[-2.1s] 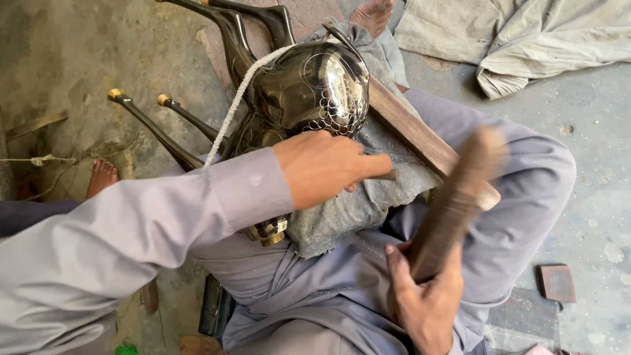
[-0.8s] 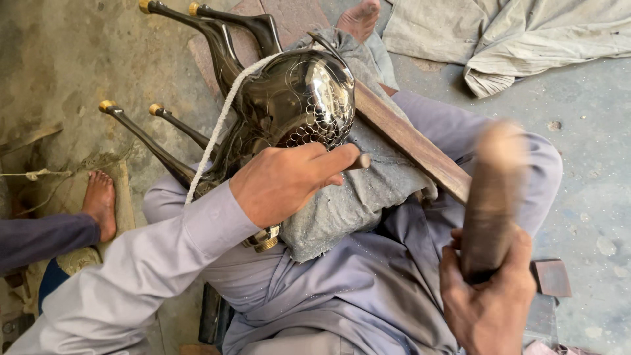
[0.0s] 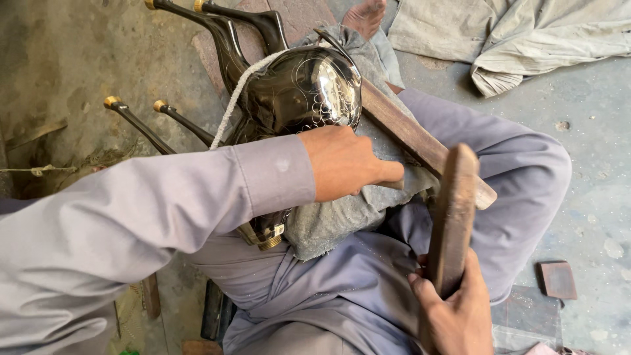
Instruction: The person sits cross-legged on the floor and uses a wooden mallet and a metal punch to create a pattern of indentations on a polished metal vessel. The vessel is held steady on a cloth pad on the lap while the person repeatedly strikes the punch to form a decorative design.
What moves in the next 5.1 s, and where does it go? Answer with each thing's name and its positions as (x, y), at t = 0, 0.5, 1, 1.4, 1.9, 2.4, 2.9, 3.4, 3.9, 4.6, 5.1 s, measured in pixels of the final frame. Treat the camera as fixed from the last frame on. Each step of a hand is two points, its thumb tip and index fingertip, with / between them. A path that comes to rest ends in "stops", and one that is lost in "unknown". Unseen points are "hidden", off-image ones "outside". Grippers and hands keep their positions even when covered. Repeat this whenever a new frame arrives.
wooden mallet: (453, 223) (420, 218) (426, 207) (484, 199) (524, 171) (460, 185) (477, 219) (451, 218) (461, 231) (510, 153) (447, 195)
metal punch: (390, 183) (390, 187) (381, 167) (326, 139) (308, 163) (346, 154) (383, 168) (384, 172) (393, 176) (334, 146) (374, 160)
left hand: (363, 178)/(388, 171) (369, 179)/(386, 179) (350, 169)/(382, 161) (329, 165)/(330, 136) (329, 172)/(311, 149) (339, 175)/(345, 143) (354, 172)/(383, 165) (356, 174)/(385, 161) (365, 172)/(396, 170) (336, 170)/(337, 134) (348, 166)/(371, 147)
right hand: (415, 276)/(435, 250) (380, 266)/(405, 236) (419, 261)/(453, 219) (468, 256)/(508, 216) (459, 222)/(510, 182) (473, 230)/(525, 180) (428, 270)/(460, 231) (416, 266)/(450, 233) (403, 268)/(444, 240) (488, 217)/(544, 178) (464, 247)/(497, 207)

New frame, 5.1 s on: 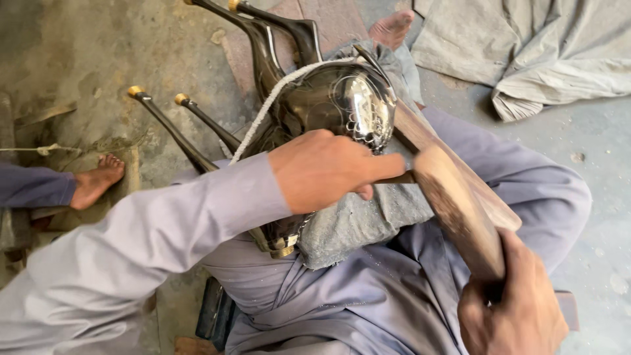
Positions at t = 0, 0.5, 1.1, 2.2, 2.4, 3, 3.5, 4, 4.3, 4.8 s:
wooden mallet: (461, 217) (458, 220) (512, 230) (427, 233) (402, 306) (437, 206) (480, 187) (440, 201) (510, 196) (474, 213)
metal punch: (394, 177) (395, 160) (336, 164) (312, 201) (308, 206) (318, 189) (326, 173) (354, 168) (372, 165) (420, 175)
left hand: (367, 180)/(392, 164) (373, 181)/(384, 157) (356, 185)/(339, 152) (340, 196)/(319, 188) (339, 188)/(313, 189) (336, 182)/(341, 166) (350, 177)/(325, 156) (348, 180)/(339, 164) (372, 179)/(375, 150) (393, 171)/(417, 164)
right hand: (475, 270)/(512, 234) (463, 278)/(498, 240) (479, 278)/(511, 252) (503, 239)/(542, 204) (481, 240)/(517, 220) (542, 239)/(537, 207) (542, 237)/(556, 215) (545, 237)/(543, 205) (515, 235)/(557, 211) (451, 267)/(480, 239)

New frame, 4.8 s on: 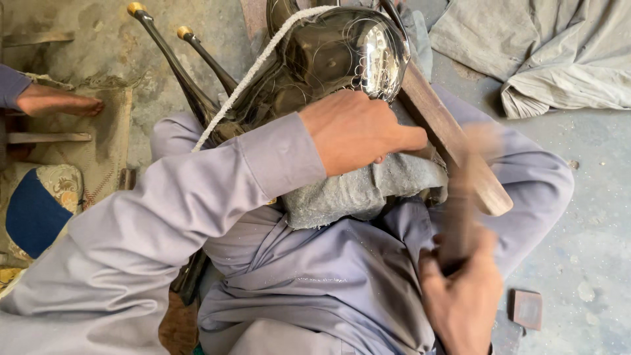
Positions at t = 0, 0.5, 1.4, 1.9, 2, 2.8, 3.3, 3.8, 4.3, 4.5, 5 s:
wooden mallet: (463, 202) (498, 201) (568, 222) (591, 213) (593, 214) (434, 118) (276, 133) (233, 185) (499, 60) (544, 107) (471, 197)
metal punch: (418, 152) (415, 137) (222, 185) (256, 157) (258, 155) (283, 164) (277, 177) (302, 159) (331, 138) (354, 134) (385, 151)
left hand: (392, 144)/(418, 140) (377, 135)/(412, 125) (229, 186)/(220, 176) (281, 169)/(263, 150) (283, 166)/(267, 150) (308, 161)/(290, 160) (310, 169)/(287, 164) (330, 182)/(322, 171) (326, 160)/(322, 129) (331, 155)/(341, 129) (347, 151)/(365, 143)
right hand: (432, 251)/(465, 228) (447, 245)/(489, 217) (499, 238)/(522, 226) (502, 214)/(531, 203) (505, 215)/(534, 203) (486, 149)/(511, 111) (384, 134)/(333, 59) (324, 151)/(250, 69) (527, 158)/(480, 86) (526, 190)/(517, 122) (477, 251)/(512, 214)

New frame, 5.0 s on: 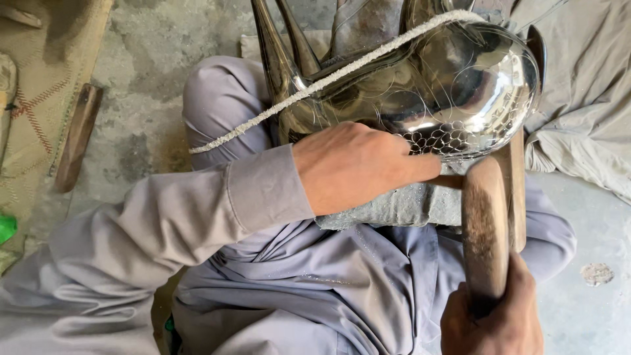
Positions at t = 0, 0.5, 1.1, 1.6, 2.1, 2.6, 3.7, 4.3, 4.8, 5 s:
wooden mallet: (486, 237) (453, 247) (510, 191) (512, 172) (456, 197) (515, 166) (561, 181) (503, 262) (488, 228) (534, 289)
metal punch: (446, 180) (450, 186) (419, 155) (425, 148) (380, 146) (335, 145) (414, 152) (461, 212) (466, 195) (470, 199)
left hand: (404, 166)/(424, 163) (405, 170)/(429, 169) (393, 182)/(416, 141) (394, 164)/(419, 138) (349, 176)/(341, 157) (366, 155)/(343, 138) (403, 178)/(415, 139) (416, 183)/(459, 196) (434, 169)/(496, 184) (422, 179)/(482, 186)
right hand: (476, 286)/(523, 265) (426, 280)/(458, 265) (517, 247)/(556, 208) (543, 226)/(577, 189) (566, 231)/(555, 152) (616, 222)/(607, 149) (570, 237)/(606, 184) (474, 272)/(518, 263) (463, 261)/(501, 238) (491, 269)/(522, 262)

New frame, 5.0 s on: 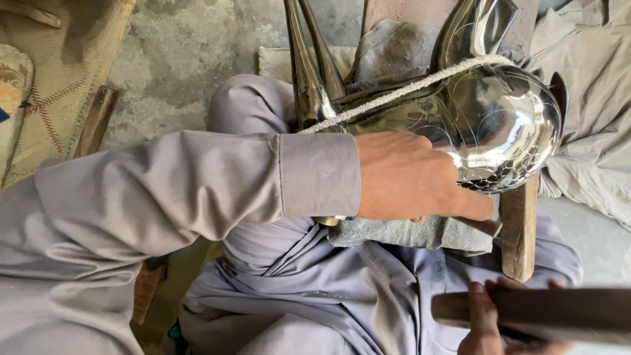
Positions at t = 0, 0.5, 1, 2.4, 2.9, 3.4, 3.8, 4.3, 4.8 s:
wooden mallet: (537, 314) (571, 217) (609, 226) (538, 174) (573, 221) outside outside (469, 177) (464, 214)
metal punch: (483, 226) (463, 177) (455, 182) (397, 158) (451, 163) (488, 184) (433, 151) (368, 173) hidden
left hand: (436, 203)/(496, 214) (418, 175)/(450, 172) (421, 198)/(447, 172) (406, 185)/(390, 159) (425, 180)/(464, 146) (442, 177)/(479, 169) (409, 172)/(428, 144) (387, 183)/(370, 167) (384, 199)/(377, 178)
right hand: (496, 290)/(526, 286) (563, 275)/(594, 235) (597, 282)/(613, 238) (624, 234)/(625, 164) (625, 285)/outside (565, 261)/(610, 229) (610, 210)/(629, 164) (619, 229)/(594, 138) (619, 247)/(616, 181)

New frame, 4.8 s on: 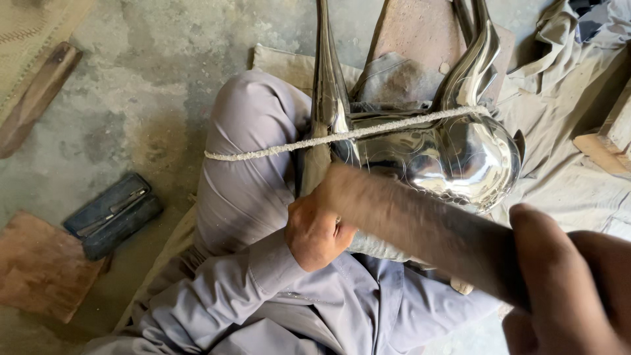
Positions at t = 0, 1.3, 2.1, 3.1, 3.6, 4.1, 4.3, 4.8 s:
wooden mallet: (429, 232) (522, 243) (426, 239) (473, 303) (513, 305) (416, 182) (390, 227) (371, 287)
metal punch: hidden (427, 190) hidden (447, 177) (396, 203) (376, 208) (370, 209) (354, 213)
left hand: (362, 210)/(359, 191) (391, 190)/(429, 181) (352, 220)/(349, 196) (414, 200)/(439, 167) (397, 215)/(396, 194) (361, 206)/(366, 193) (358, 210)/(358, 202) (380, 212)/(360, 216)
right hand: (542, 269)/(546, 218) (507, 273)/(542, 252) (504, 258)/(541, 239) (409, 327)/(429, 326) (456, 303)/(470, 307) (487, 261)/(525, 254) (482, 260)/(520, 252) (483, 271)/(523, 267)

